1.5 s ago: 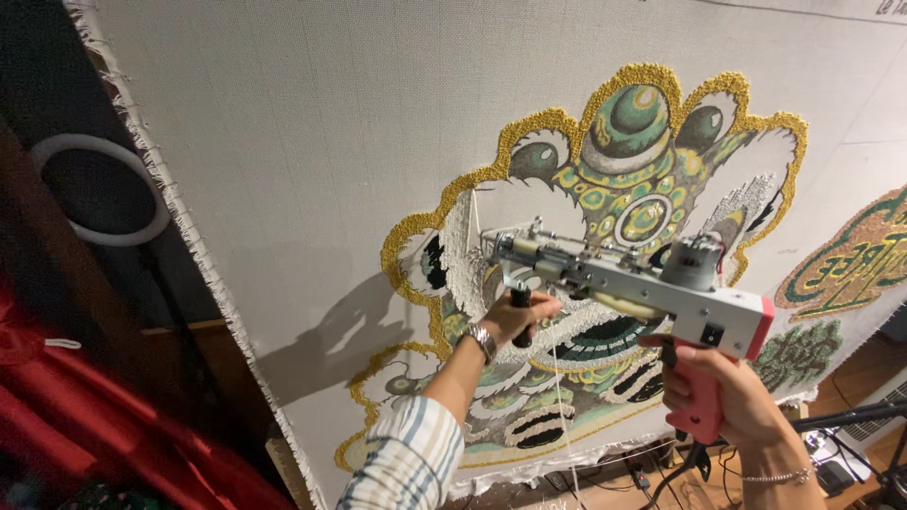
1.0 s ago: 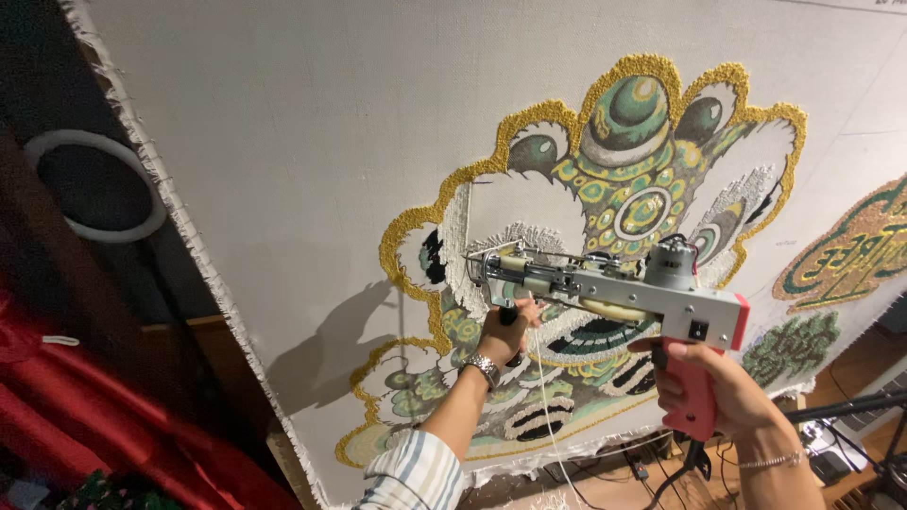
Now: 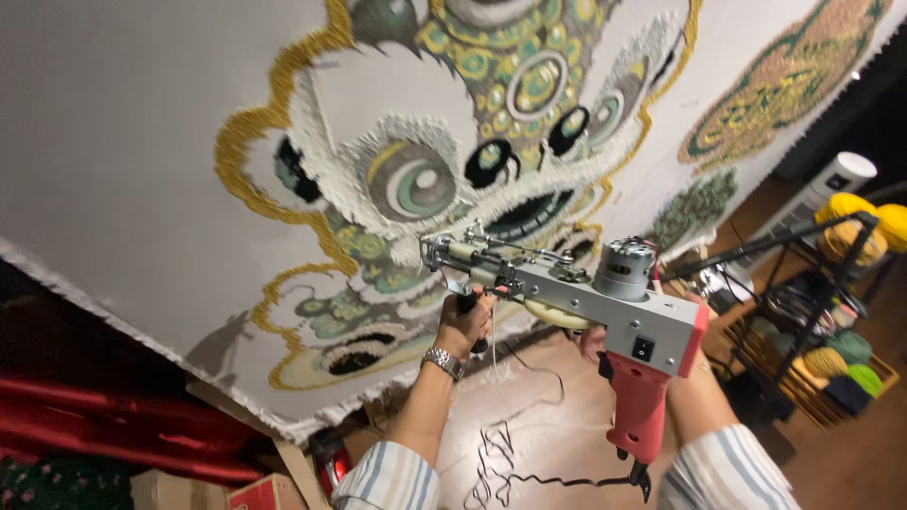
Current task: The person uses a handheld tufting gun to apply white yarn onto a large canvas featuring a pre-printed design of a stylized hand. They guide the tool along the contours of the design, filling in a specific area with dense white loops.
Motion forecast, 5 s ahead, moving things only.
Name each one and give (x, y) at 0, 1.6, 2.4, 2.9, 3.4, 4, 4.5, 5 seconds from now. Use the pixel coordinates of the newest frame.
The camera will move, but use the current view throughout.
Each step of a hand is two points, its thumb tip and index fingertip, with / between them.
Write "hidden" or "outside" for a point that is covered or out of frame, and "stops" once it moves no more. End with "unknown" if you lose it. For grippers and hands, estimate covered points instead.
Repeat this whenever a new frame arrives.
tufting gun with red handle: (584, 300) (550, 343) (614, 311) (638, 305) (650, 313) (650, 314) (642, 309) (565, 255)
white yarn strand: (495, 366) hidden (539, 360) (541, 368) (544, 381) (527, 400) (521, 402) (473, 361)
left hand: (492, 296)/(486, 307) (502, 352)/(497, 364) (533, 321)/(534, 330) (555, 315)/(548, 323) (547, 325)/(554, 326) (538, 335)/(550, 330) (542, 326)/(533, 322) (480, 275)/(455, 288)

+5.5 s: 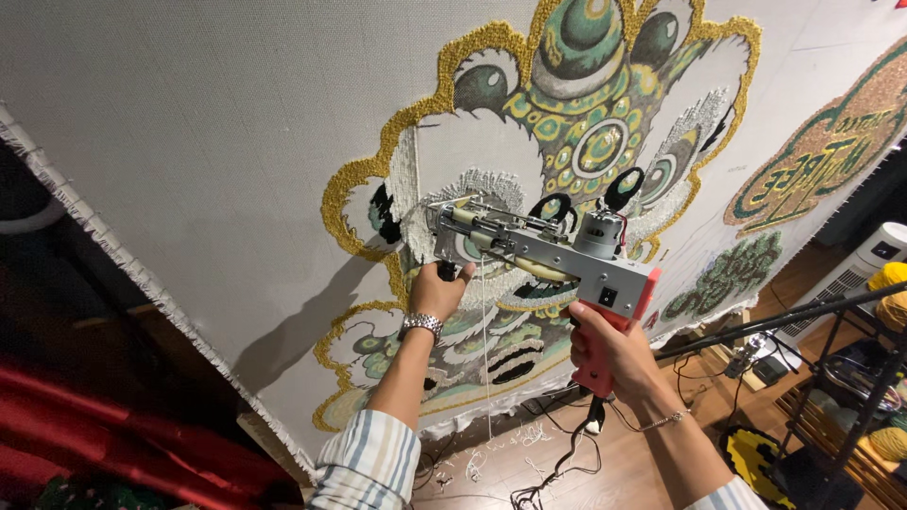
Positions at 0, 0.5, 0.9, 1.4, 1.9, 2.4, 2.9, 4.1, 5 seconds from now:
tufting gun with red handle: (561, 259) (557, 256) (555, 254) (531, 251) (494, 255) (489, 247) (489, 243) (498, 218) (504, 209)
white yarn strand: (486, 354) (481, 355) (482, 350) (474, 344) (461, 341) (467, 333) (460, 334) (466, 320) (485, 328)
left hand: (476, 267)/(453, 283) (472, 264)/(450, 284) (470, 262)/(447, 282) (454, 257)/(432, 277) (397, 245)/(382, 242) (382, 242)/(376, 233) (381, 234)/(373, 226) (376, 215)/(370, 207) (378, 199)/(366, 190)
right hand: (576, 308)/(568, 320) (570, 303)/(560, 316) (565, 299)/(559, 312) (534, 298)/(538, 305) (494, 307)/(499, 318) (486, 294)/(492, 311) (483, 288)/(490, 305) (489, 271)/(493, 277) (495, 262)/(499, 264)

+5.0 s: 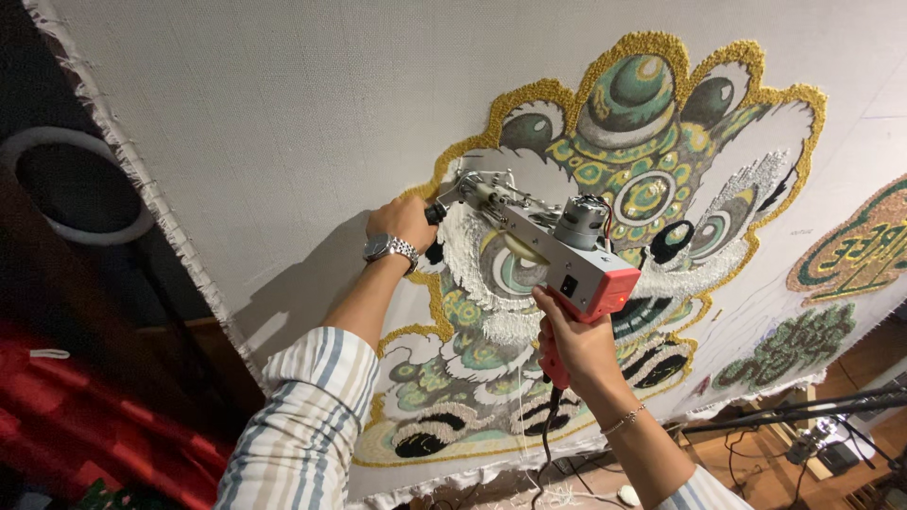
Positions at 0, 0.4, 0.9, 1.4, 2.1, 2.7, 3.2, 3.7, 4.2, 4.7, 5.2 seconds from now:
tufting gun with red handle: (548, 248) (553, 242) (560, 237) (562, 240) (634, 254) (693, 289) (713, 311) (676, 311) (640, 307) (606, 299) (601, 295)
white yarn strand: (520, 361) (525, 350) (523, 355) (537, 331) (541, 349) (557, 386) (580, 399) (546, 401) (534, 405) (508, 397) (508, 391)
left hand: (432, 229)/(422, 220) (433, 222)/(421, 214) (434, 216)/(426, 207) (439, 217)/(430, 212) (545, 254)/(546, 252) (576, 289)/(570, 290) (590, 300)/(593, 301) (567, 312)/(567, 318) (545, 314)/(542, 318) (520, 303)/(519, 307) (518, 300)/(517, 305)
right hand: (536, 296)/(540, 299) (540, 289)/(547, 300) (542, 282)/(549, 292) (544, 285)/(548, 290) (651, 315)/(624, 304) (723, 358)/(690, 336) (742, 376)/(691, 357) (706, 372)/(662, 360) (668, 359)/(631, 356) (628, 344)/(597, 346) (621, 339)/(593, 342)

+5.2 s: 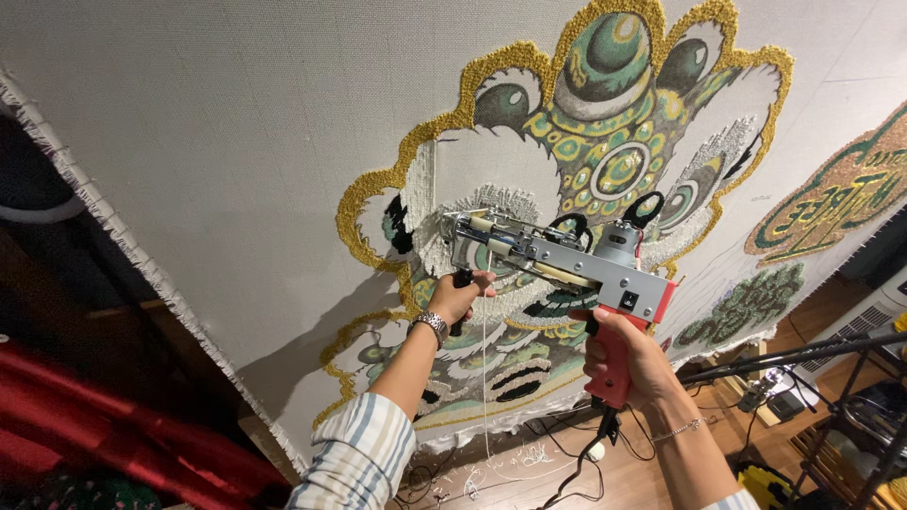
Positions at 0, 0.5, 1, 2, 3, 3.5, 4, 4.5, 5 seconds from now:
tufting gun with red handle: (578, 266) (548, 260) (509, 266) (513, 259) (520, 234) (524, 230) (526, 223) (528, 213) (533, 216)
white yarn strand: (485, 368) (469, 357) (468, 354) (510, 357) (476, 334) (501, 290) (511, 282) (510, 278) (544, 380)
left hand: (491, 275)/(491, 279) (470, 265)/(463, 272) (395, 256)/(385, 248) (392, 246)/(381, 241) (391, 219)/(378, 215) (392, 217)/(378, 214) (388, 206)/(376, 204) (385, 192)/(375, 189) (396, 200)/(381, 199)
right hand: (600, 313)/(571, 316) (554, 309)/(552, 319) (506, 318)/(510, 328) (507, 310)/(510, 317) (510, 284)/(514, 292) (513, 283)/(515, 284) (514, 276)/(519, 285) (512, 266)/(517, 274) (517, 271)/(515, 273)

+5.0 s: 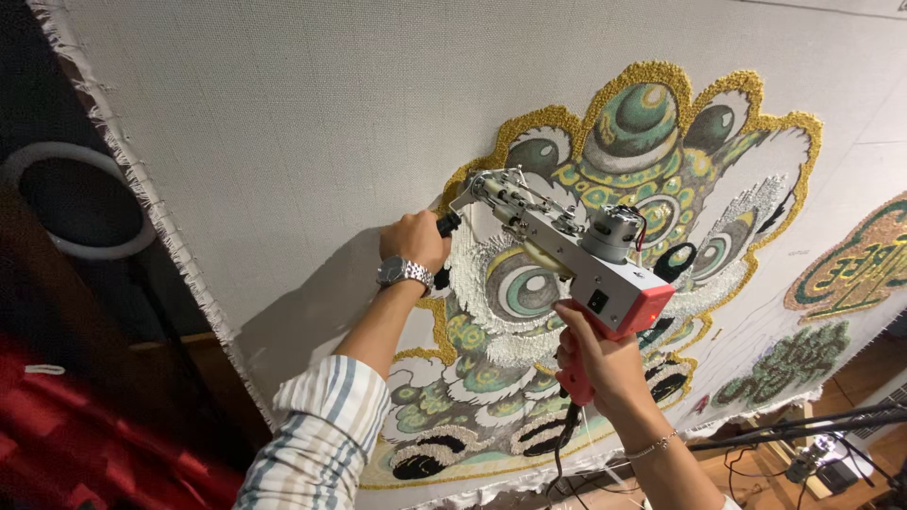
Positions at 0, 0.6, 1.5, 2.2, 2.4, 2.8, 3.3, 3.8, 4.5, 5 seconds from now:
tufting gun with red handle: (577, 261) (652, 279) (661, 324) (417, 321) (402, 338) (460, 378) (493, 363) (598, 354) (625, 360) (609, 342)
white yarn strand: (584, 425) (569, 377) (564, 464) (551, 496) (585, 484) (796, 241) (433, 478) (487, 447) (512, 430) (512, 422)
left hand: (445, 240)/(431, 239) (554, 281)/(546, 262) (573, 362)/(584, 362) (371, 356)/(383, 358) (360, 376)/(372, 379) (402, 396)/(392, 422) (428, 375)/(437, 376) (501, 359)/(505, 359) (523, 352)/(505, 362) (513, 338)/(499, 344)
right hand: (563, 312)/(560, 314) (668, 349)/(642, 340) (613, 426)/(600, 391) (881, 450)/outside (892, 378)/(901, 384) (781, 182)/(747, 173) (633, 433)/(595, 395) (644, 397)/(621, 414) (649, 408)/(622, 421) (634, 388)/(606, 405)

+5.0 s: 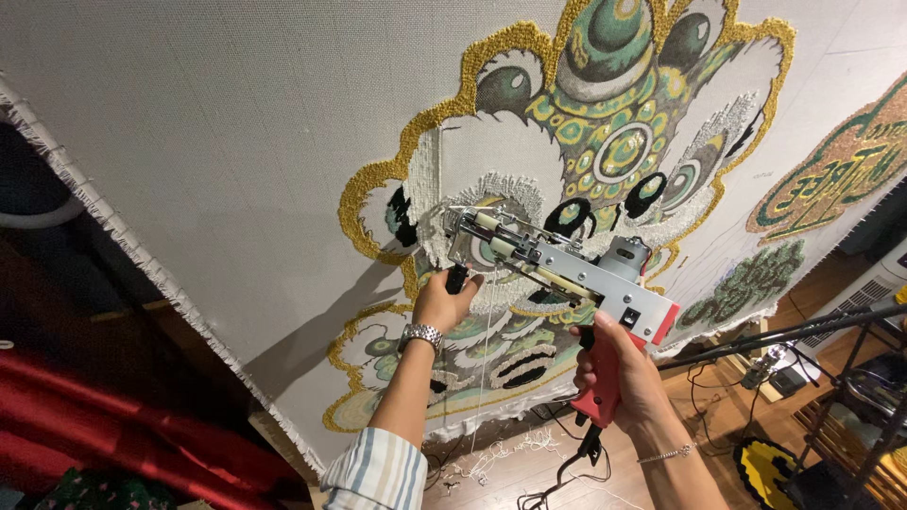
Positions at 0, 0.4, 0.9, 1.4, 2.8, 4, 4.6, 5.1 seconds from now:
tufting gun with red handle: (578, 273) (571, 266) (536, 256) (520, 257) (522, 248) (564, 263) (628, 290) (614, 287)
white yarn strand: (486, 361) (477, 354) (475, 348) (468, 343) (466, 338) (484, 344) (509, 362) (505, 369)
left hand: (482, 279)/(469, 286) (473, 276)/(462, 281) (443, 262)/(430, 269) (412, 251)/(400, 244) (412, 244)/(401, 237) (466, 265)/(455, 259) (532, 271)/(535, 277) (520, 277)/(522, 284)
right hand: (603, 316)/(576, 335) (597, 308)/(567, 328) (534, 304)/(536, 319) (510, 308)/(498, 311) (511, 299)/(503, 299) (570, 324)/(546, 312) (640, 364)/(609, 344) (627, 360)/(598, 340)

